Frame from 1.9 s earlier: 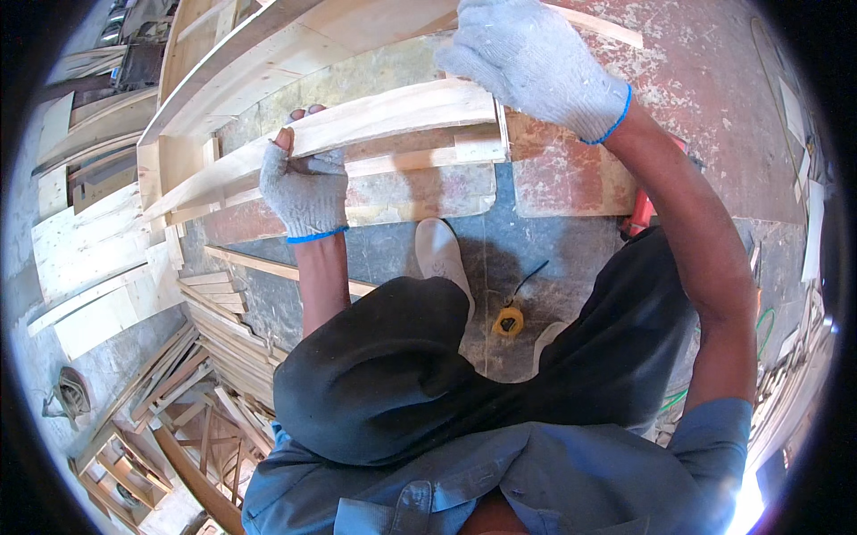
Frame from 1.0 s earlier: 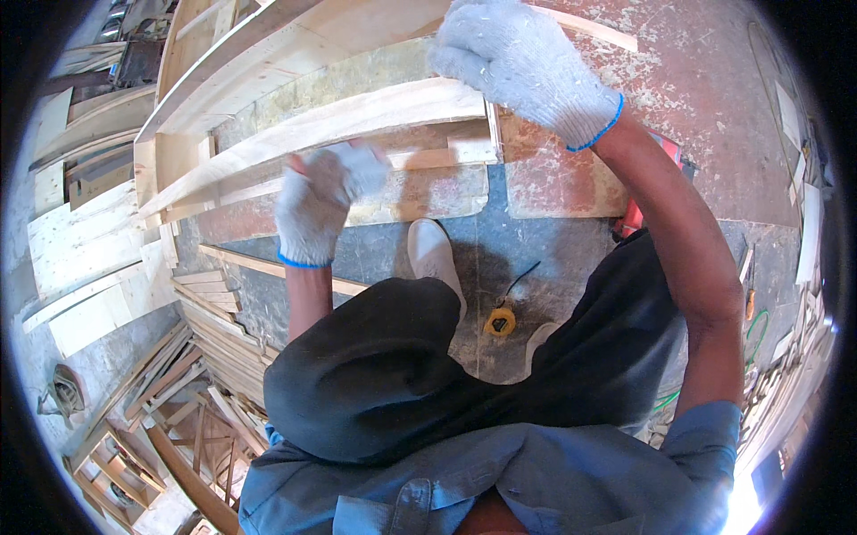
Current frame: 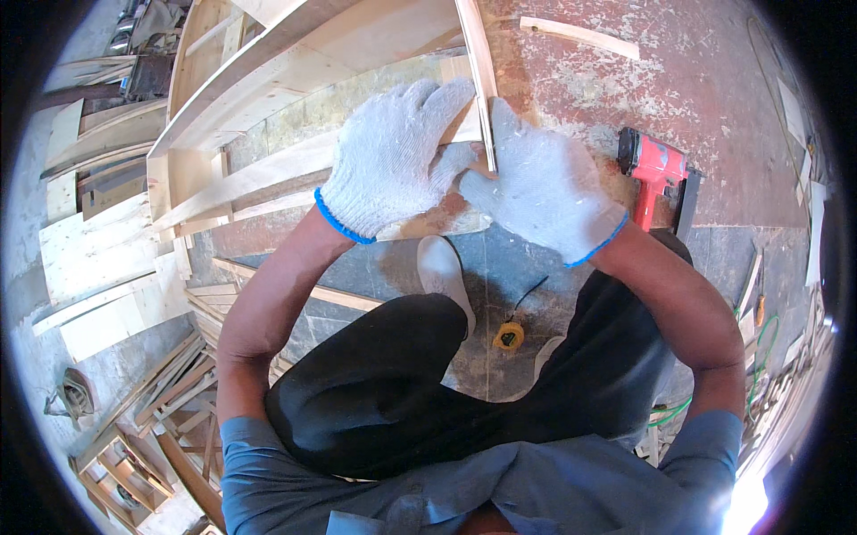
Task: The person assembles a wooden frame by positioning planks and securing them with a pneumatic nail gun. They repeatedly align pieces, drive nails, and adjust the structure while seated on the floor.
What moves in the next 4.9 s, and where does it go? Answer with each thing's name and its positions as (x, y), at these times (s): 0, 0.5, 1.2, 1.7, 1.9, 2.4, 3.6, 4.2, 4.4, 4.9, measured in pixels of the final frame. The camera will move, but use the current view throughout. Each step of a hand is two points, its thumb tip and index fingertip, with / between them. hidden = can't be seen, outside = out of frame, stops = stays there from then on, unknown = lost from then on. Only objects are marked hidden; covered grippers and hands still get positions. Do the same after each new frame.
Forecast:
left hand: (466, 150)/(463, 88) (466, 147)/(464, 84) (460, 150)/(478, 75) (455, 146)/(476, 74) (454, 145)/(475, 74) (458, 141)/(475, 73) (466, 144)/(459, 82) (469, 142)/(454, 80) (469, 142)/(456, 78) (468, 150)/(457, 88)
right hand: (469, 170)/(499, 131) (486, 159)/(497, 104) (480, 153)/(497, 127) (481, 155)/(494, 123) (483, 151)/(496, 125) (480, 151)/(496, 122) (481, 151)/(493, 110) (477, 151)/(491, 111) (476, 151)/(493, 107) (481, 164)/(495, 109)

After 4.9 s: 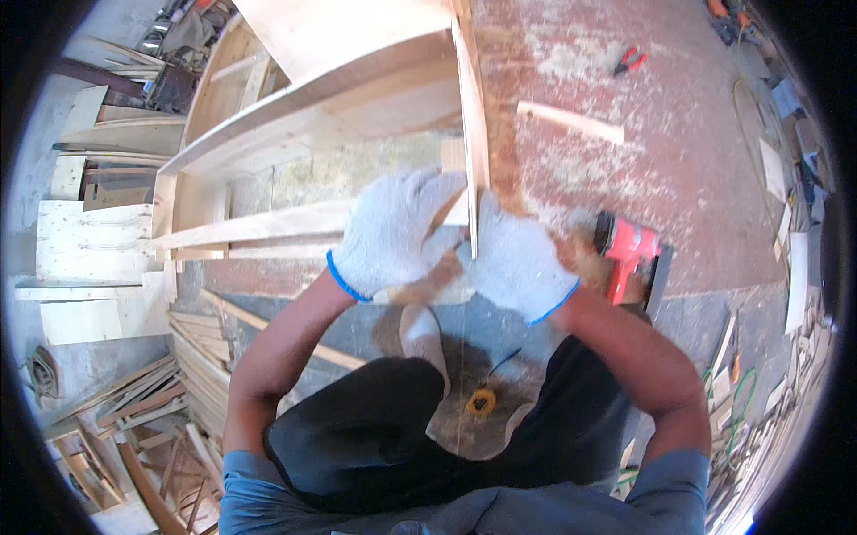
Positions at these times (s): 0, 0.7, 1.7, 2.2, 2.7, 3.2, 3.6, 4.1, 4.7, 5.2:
pale wooden plank: (308, 221) (310, 207) (339, 152) stops
knotty wooden plank: (261, 325) (261, 325) (261, 325) (269, 347) (239, 354) (233, 358) (231, 331) (405, 256) (521, 295) (441, 286)
left hand: (457, 234)/(454, 177) (464, 227)/(461, 178) (338, 378)/(334, 383) (335, 341)/(333, 345) (321, 325)/(332, 301) (286, 313)/(291, 303) (236, 322)/(224, 311) (334, 344)/(320, 324) (316, 349)/(302, 327) (294, 299)/(294, 297)
right hand: (468, 245)/(485, 196) (479, 253)/(480, 238) (489, 276)/(508, 264) (486, 314)/(497, 305) (425, 315)/(431, 302) (428, 339)/(438, 338) (403, 355)/(402, 330) (777, 203)/(671, 133) (781, 210)/(721, 147) (669, 210)/(652, 211)

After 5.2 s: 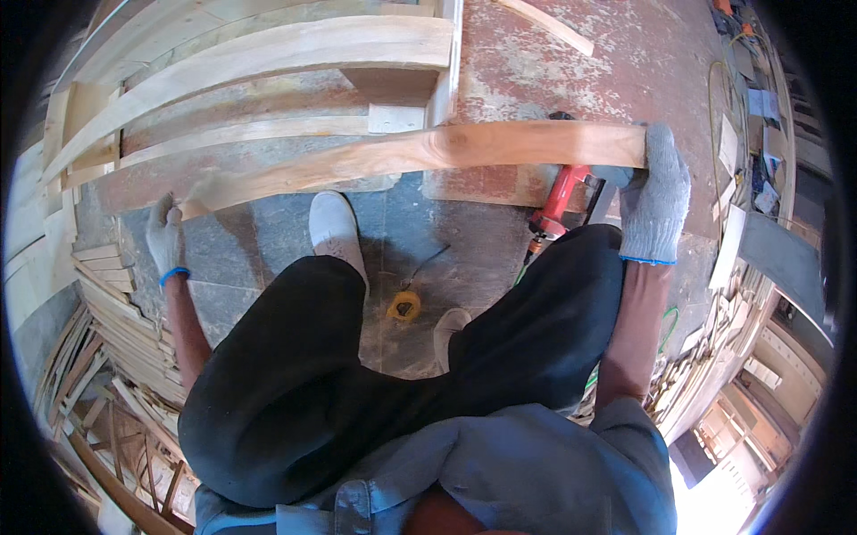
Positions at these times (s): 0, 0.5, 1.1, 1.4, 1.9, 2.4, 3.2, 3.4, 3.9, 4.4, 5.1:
knotty wooden plank: (395, 154) (296, 175) (173, 156) (140, 157) (132, 154) (143, 148) (218, 129) (247, 101) (248, 97) stops
left hand: (184, 207)/(184, 204) (229, 184)/(242, 167) (113, 171)/(123, 158) (92, 160)/(99, 148) (86, 161)/(93, 152) (90, 162)/(96, 154) (144, 143)/(180, 112) (145, 140)/(168, 111) (156, 125)/(177, 105) (164, 115)/(183, 94) (181, 129)/(174, 107)
right hand: (658, 128)/(634, 123) (637, 137)/(618, 159) (603, 142)/(597, 105) (581, 177)/(593, 117) (548, 155)/(563, 91) (530, 142)/(541, 90) (459, 175)/(453, 106) (492, 159)/(478, 95) (519, 153)/(512, 117) (485, 147)/(490, 105) (446, 134)/(446, 84)

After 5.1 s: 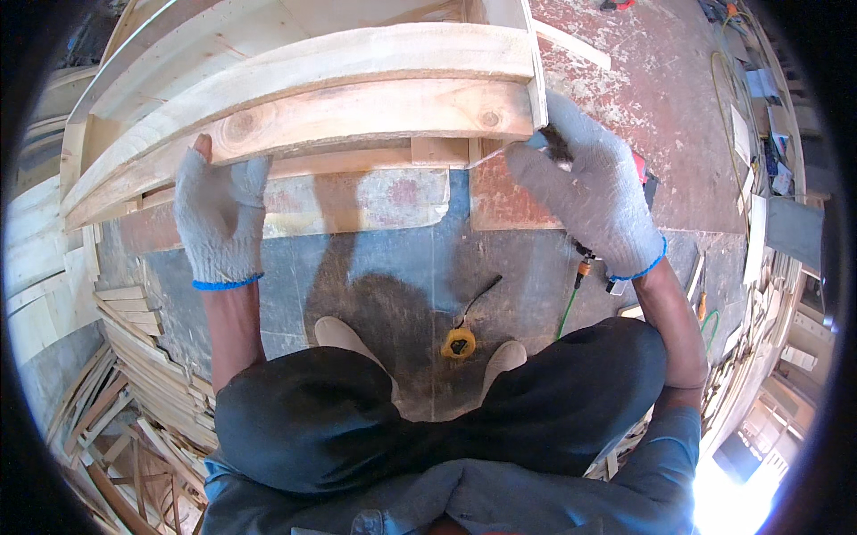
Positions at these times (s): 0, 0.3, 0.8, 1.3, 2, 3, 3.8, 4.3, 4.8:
left hand: (222, 154)/(212, 133) (192, 148)/(214, 126) stops
right hand: (519, 157)/(511, 107) (513, 152)/(518, 102) (480, 144)/(511, 96) (480, 141)/(510, 90) (480, 141)/(511, 92) (481, 138)/(511, 75) (477, 140)/(510, 82) (484, 142)/(510, 91) (481, 144)/(512, 84)

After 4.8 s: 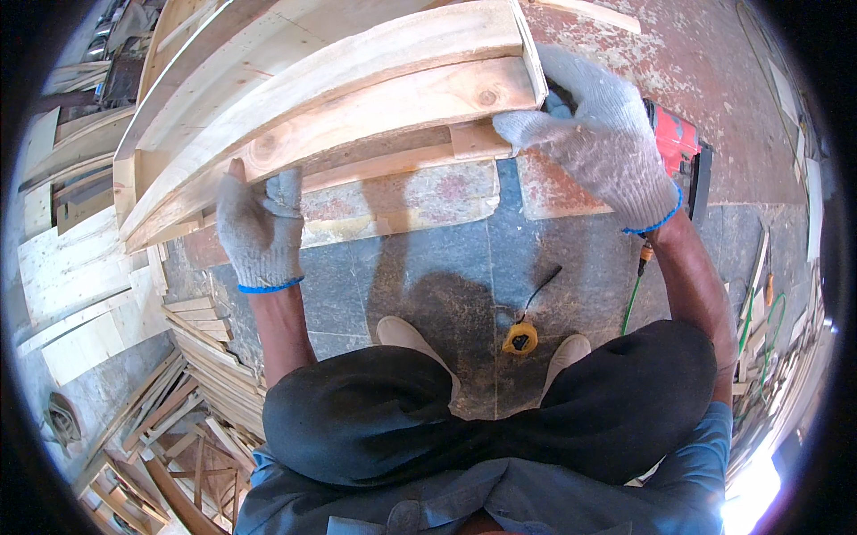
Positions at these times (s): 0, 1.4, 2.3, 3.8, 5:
knotty wooden plank: (324, 126) (333, 122) (324, 126) (307, 121) (303, 127)
red pneumatic nail gun: (675, 144) (675, 144) (672, 149) (673, 195) (669, 160)
left hand: (231, 172)/(246, 145) (239, 167)/(248, 148) (256, 166)/(255, 152) (224, 166)/(237, 145) (227, 170)/(241, 146)
right hand: (498, 128)/(524, 60) (494, 119)/(523, 59) (655, 189)/(667, 193) (679, 239)/(662, 225) (692, 199)/(662, 196)

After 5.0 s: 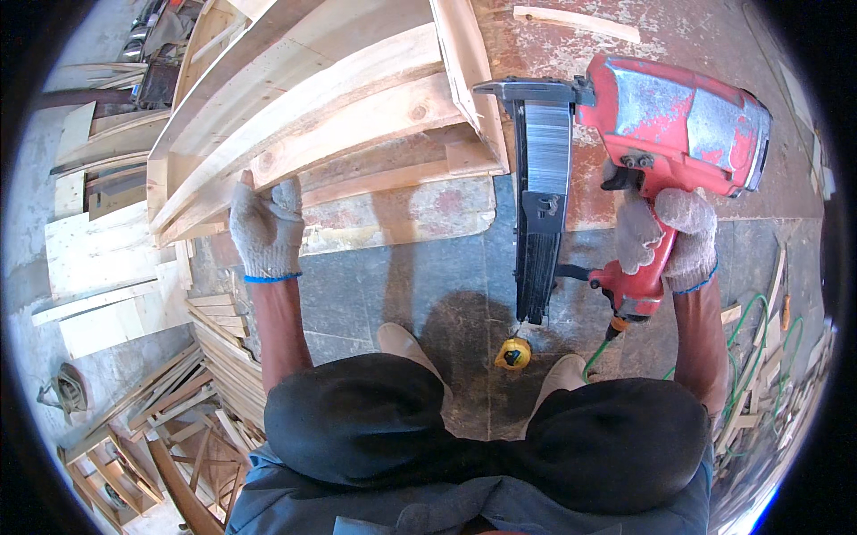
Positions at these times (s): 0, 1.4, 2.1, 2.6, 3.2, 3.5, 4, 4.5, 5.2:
knotty wooden plank: (308, 143) (306, 144) (312, 144) (307, 160) (295, 191) (341, 176) (343, 175) (344, 174) (334, 193)
red pneumatic nail gun: (636, 160) (633, 165) (647, 161) (671, 185) (643, 154) stops
left hand: (242, 177)/(255, 158) (240, 178)/(256, 157) (243, 174)/(259, 152) (246, 176)/(256, 157) (235, 198)/(251, 177) (220, 196)/(231, 178) (220, 196)/(228, 181) (218, 200)/(227, 185) (214, 214)/(230, 196)
right hand: (670, 202)/(639, 203) (662, 205)/(609, 185) (660, 172)/(637, 175) (681, 193)/(675, 193) (559, 19)/(546, 9) outside (379, 86)/(372, 79) (363, 78)/(380, 76) outside

